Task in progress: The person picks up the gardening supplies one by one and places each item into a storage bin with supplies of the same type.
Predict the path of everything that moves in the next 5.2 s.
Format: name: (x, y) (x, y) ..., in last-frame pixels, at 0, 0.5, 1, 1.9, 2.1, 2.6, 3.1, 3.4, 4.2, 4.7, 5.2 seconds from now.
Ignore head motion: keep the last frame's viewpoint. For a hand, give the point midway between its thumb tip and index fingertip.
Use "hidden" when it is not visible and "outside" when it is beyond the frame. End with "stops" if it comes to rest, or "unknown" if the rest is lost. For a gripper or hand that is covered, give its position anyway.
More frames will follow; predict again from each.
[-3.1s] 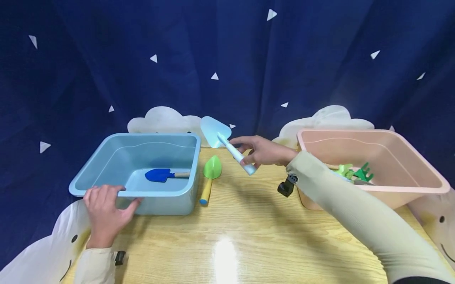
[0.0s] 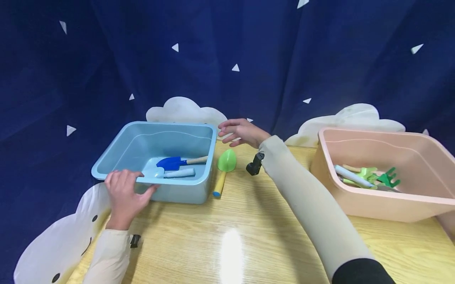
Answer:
green shovel with yellow handle: (224, 172) (224, 172) (224, 172) (224, 171) (225, 172) (229, 172) (228, 171) (228, 172) (236, 164) (247, 158) (244, 144)
right hand: (222, 129) (231, 156) (230, 170) (222, 181) (226, 179) (235, 176) (235, 176) (233, 177) (245, 172) (259, 168) (259, 155)

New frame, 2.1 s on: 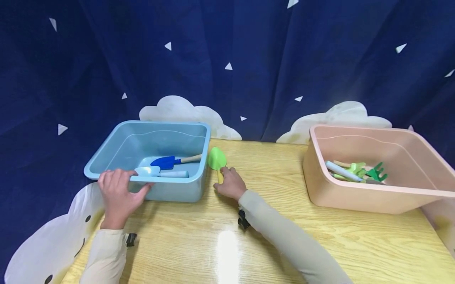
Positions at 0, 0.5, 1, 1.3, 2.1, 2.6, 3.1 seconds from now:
green shovel with yellow handle: (219, 170) (223, 169) (222, 169) (223, 169) (230, 162) (241, 155) (238, 141)
right hand: (220, 177) (229, 174) (229, 174) (228, 175) (239, 170) (253, 165) (253, 152)

